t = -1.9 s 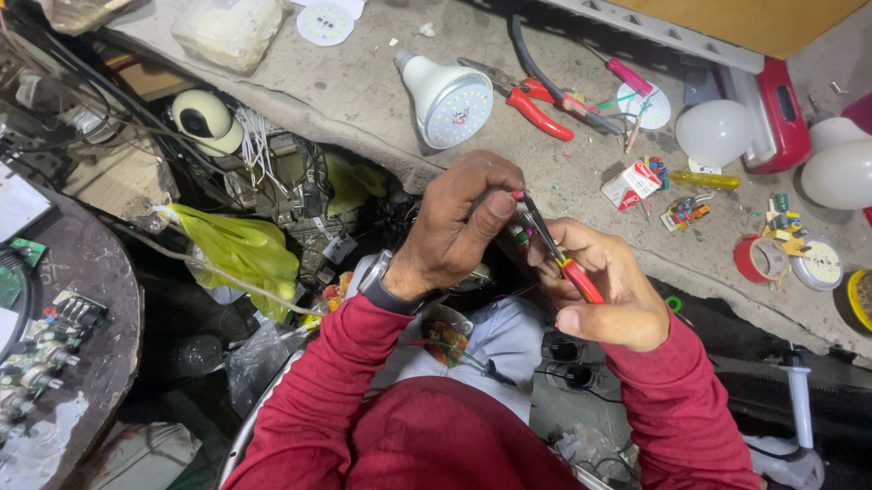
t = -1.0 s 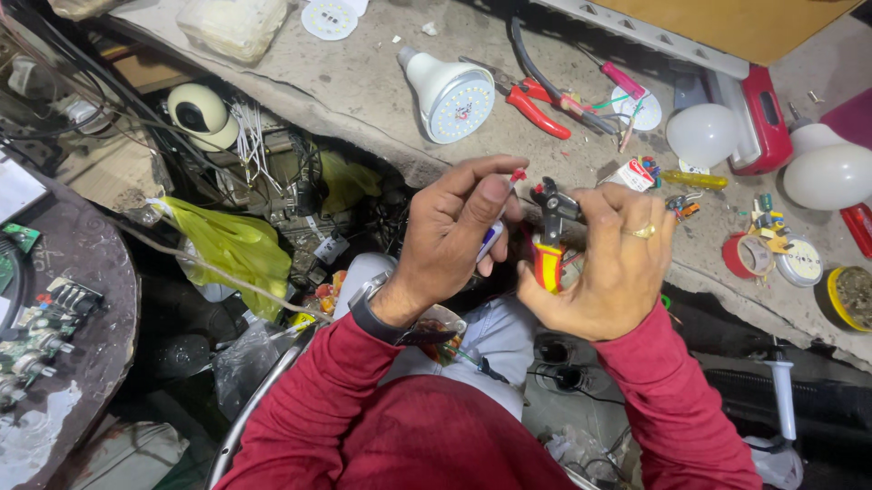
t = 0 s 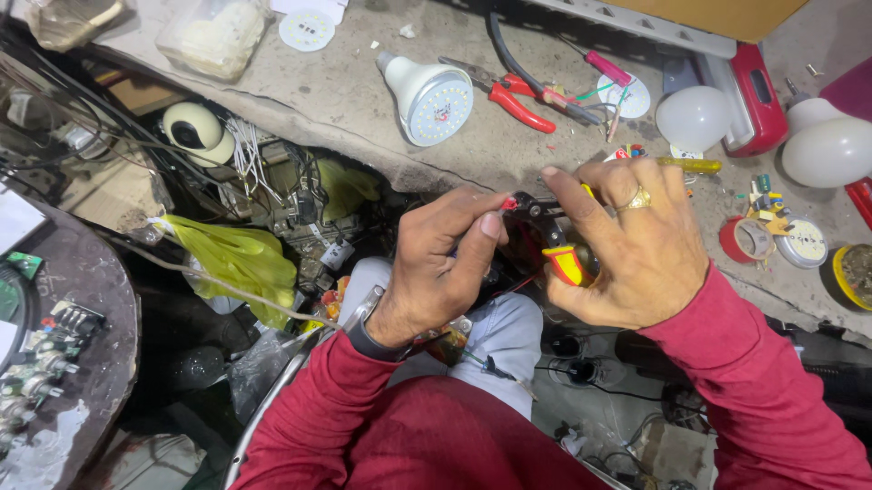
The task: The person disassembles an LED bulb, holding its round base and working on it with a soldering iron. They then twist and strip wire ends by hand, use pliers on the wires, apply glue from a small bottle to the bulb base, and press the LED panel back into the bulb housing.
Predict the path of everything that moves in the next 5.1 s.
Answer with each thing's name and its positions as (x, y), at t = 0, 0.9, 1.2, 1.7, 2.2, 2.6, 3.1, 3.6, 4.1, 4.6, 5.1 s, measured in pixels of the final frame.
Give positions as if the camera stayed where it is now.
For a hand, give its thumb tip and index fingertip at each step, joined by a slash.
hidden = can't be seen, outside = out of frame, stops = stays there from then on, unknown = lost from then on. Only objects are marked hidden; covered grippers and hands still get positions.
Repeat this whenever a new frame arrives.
red and yellow wire stripper: (553, 234) (553, 231) (551, 232) (544, 228) (539, 230) (553, 155) (580, 53) stops
small white glue bottle: (470, 248) (446, 245) (447, 249) hidden hidden hidden (439, 220) (475, 214) (478, 249) (450, 245) (477, 219)
small red glue cap: (510, 203) (501, 197) (503, 204) (492, 209) (482, 185) (459, 180) (441, 168) (456, 175) (464, 193) (419, 180) (361, 151)
left hand: (492, 216)/(510, 196) (483, 212)/(503, 199) (488, 218)/(507, 204) (480, 221)/(489, 201) (468, 204)/(477, 186) (452, 196)/(460, 172) (438, 183)/(443, 167) (453, 189)/(448, 176) (466, 199)/(449, 199) (412, 179)/(402, 174) (340, 148)/(338, 147)
right hand: (555, 268)/(552, 172) (553, 259)/(548, 164) (557, 262)/(551, 164) (559, 264)/(538, 161) (554, 253)/(523, 170) (544, 198)/(561, 107) (454, 243)/(449, 199) (469, 221)/(468, 187) (491, 207)/(460, 208) (454, 208)/(424, 202) (502, 168)/(460, 216)

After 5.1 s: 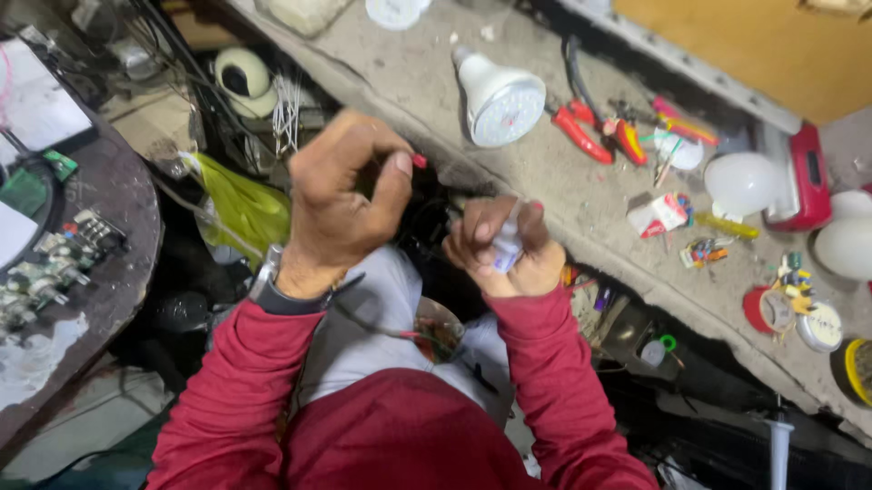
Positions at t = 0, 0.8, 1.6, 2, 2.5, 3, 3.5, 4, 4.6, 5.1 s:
small white glue bottle: (505, 246) (487, 243) (541, 241) (642, 222) (647, 222) (666, 173) (627, 161) (638, 177) (507, 275) (483, 291)
small red glue cap: (418, 161) (454, 177) (302, 171) (215, 258) hidden hidden hidden hidden hidden hidden
white LED bulb with exposed LED panel: (500, 101) (500, 101) (500, 101) (500, 101) (500, 101) (500, 101) (514, 70) (506, 165) (421, 287) (419, 268)
left hand: (400, 152)/(398, 152) (437, 177)/(441, 171) (294, 173)/(288, 193) (204, 245)/(200, 237) (200, 259)/(200, 218) (402, 177)/(387, 135) (546, 114)/(518, 6) (536, 189)/(515, 117) (441, 307)/(428, 256) (438, 311)/(414, 229)
right hand: (540, 205)/(490, 240) (566, 184)/(448, 155) (612, 212)/(510, 201) (718, 188)/(624, 184) (692, 194)/(646, 186) (625, 183)/(682, 152) (590, 167)/(629, 142) (599, 182)/(644, 167) (476, 276)/(510, 257) (452, 294)/(473, 267)

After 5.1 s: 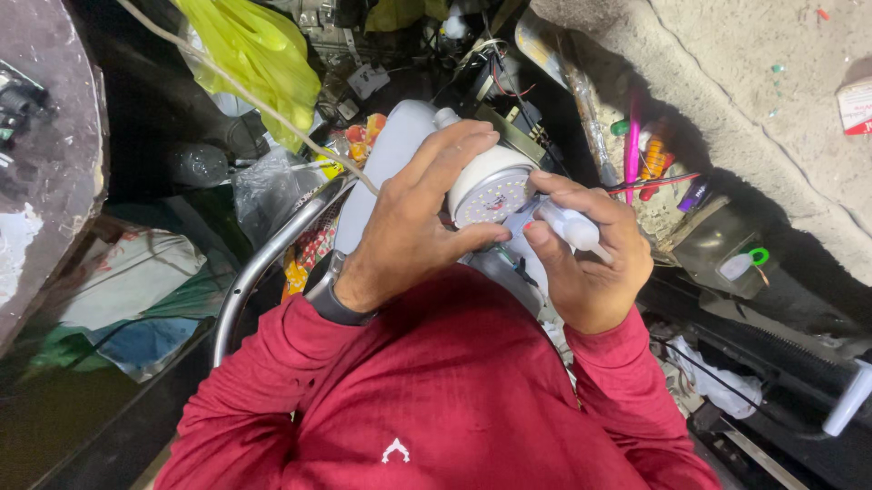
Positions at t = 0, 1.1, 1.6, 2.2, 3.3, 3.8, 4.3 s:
small white glue bottle: (570, 226) (663, 219) (702, 209) (691, 194) (604, 203) (604, 197) (731, 188)
white LED bulb with exposed LED panel: (485, 181) (492, 147) (467, 164) (468, 159) (485, 160) (479, 141) (546, 126)
left hand: (505, 240)/(490, 135) (500, 202)/(503, 115) (500, 211)/(471, 110) (497, 207)/(475, 111) (494, 210)/(475, 85) (497, 191)/(507, 94) (561, 173)/(593, 75)
right hand: (527, 222)/(562, 193) (609, 210)/(641, 199) (644, 184)/(680, 185) (633, 172)/(681, 164) (577, 213)/(596, 142) (568, 210)/(594, 125) (678, 194)/(765, 178)

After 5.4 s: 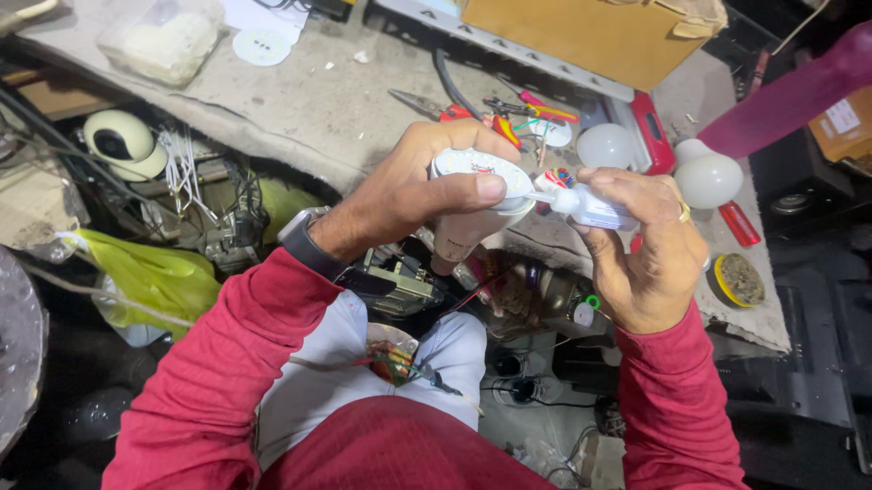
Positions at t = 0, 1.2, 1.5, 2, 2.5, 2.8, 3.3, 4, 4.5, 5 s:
small white glue bottle: (594, 208) (646, 225) (650, 228) (655, 234) (655, 240) (658, 235) (669, 230) (674, 231) (667, 215) (651, 217)
white LED bulb with exposed LED panel: (480, 201) (500, 211) (502, 214) (509, 217) (519, 215) (533, 200) (543, 192) (552, 179) (543, 185) (531, 160)
left hand: (493, 191)/(513, 174) (515, 199)/(548, 181) (512, 203)/(551, 180) (518, 205)/(555, 184) (534, 210)/(560, 184) (533, 280)/(568, 144) (552, 266)/(570, 144) (570, 258)/(561, 123) (556, 271)/(560, 143) (563, 239)/(544, 101)
right hand: (566, 212)/(600, 185) (644, 223)/(652, 196) (639, 225)/(655, 199) (651, 222)/(661, 205) (659, 231)/(666, 212) (659, 236)/(669, 205) (638, 235)/(689, 203) (653, 229)/(697, 202) (634, 230)/(668, 195) (641, 217)/(671, 182)

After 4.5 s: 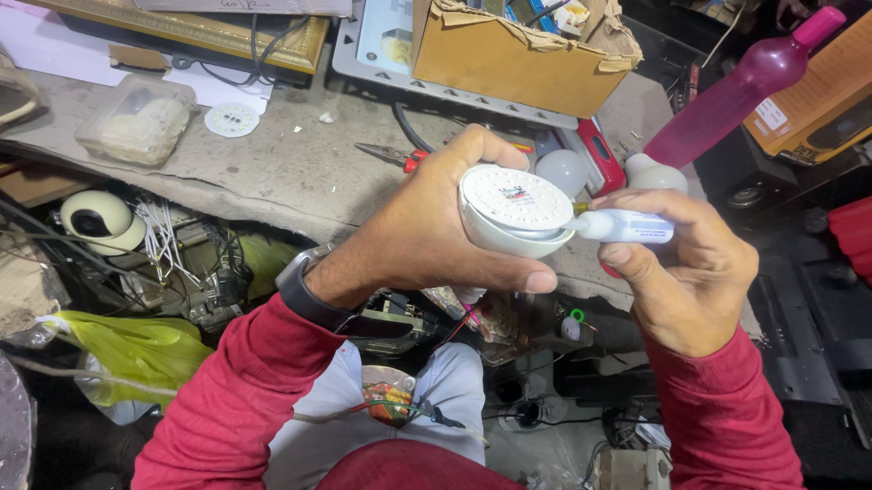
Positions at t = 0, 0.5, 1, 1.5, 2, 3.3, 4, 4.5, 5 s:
small white glue bottle: (625, 226) (607, 228) (597, 215) (590, 214) (597, 211) (568, 191) (558, 185) (539, 197) (505, 195)
white LED bulb with exposed LED panel: (515, 214) (501, 193) (494, 183) (502, 175) (494, 173) (473, 165) (463, 160) (468, 161) (453, 149)
left hand: (537, 288)/(524, 175) (539, 259)/(504, 141) (537, 244)/(492, 124) (535, 231)/(466, 103) (529, 232)/(441, 85) (519, 207)/(439, 98) (502, 204)/(422, 97) (475, 201)/(424, 99) (467, 186)/(423, 119)
right hand: (600, 243)/(623, 209) (604, 231)/(621, 199) (578, 223)/(611, 189) (577, 221)/(607, 187) (577, 217)/(612, 185) (553, 209)/(579, 162) (551, 207)/(570, 158) (539, 217)/(552, 165) (509, 212)/(523, 165)

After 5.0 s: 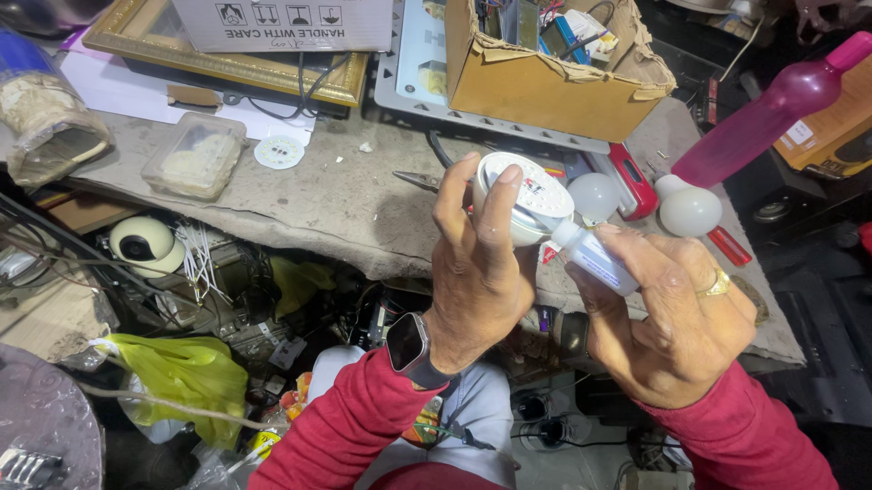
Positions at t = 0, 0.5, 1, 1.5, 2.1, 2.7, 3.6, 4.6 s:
small white glue bottle: (594, 257) (581, 262) (586, 239) (438, 180) (421, 200) hidden hidden hidden
white LED bulb with exposed LED panel: (525, 200) (521, 203) (445, 222) (361, 298) (375, 322) (412, 348) stops
left hand: (530, 232)/(504, 178) (517, 236)/(504, 181) (471, 259)/(374, 193) (401, 322)/(286, 267) (399, 342)/(309, 287) (421, 370)/(354, 308) (420, 366)/(378, 315) (429, 365)/(403, 340)
right hand: (583, 264)/(610, 227) (561, 266)/(601, 236) (577, 256)/(607, 226) (435, 194)/(453, 174) (441, 285)/(453, 248) (424, 376)/(405, 325) (419, 382)/(401, 332) (433, 353)/(417, 319)

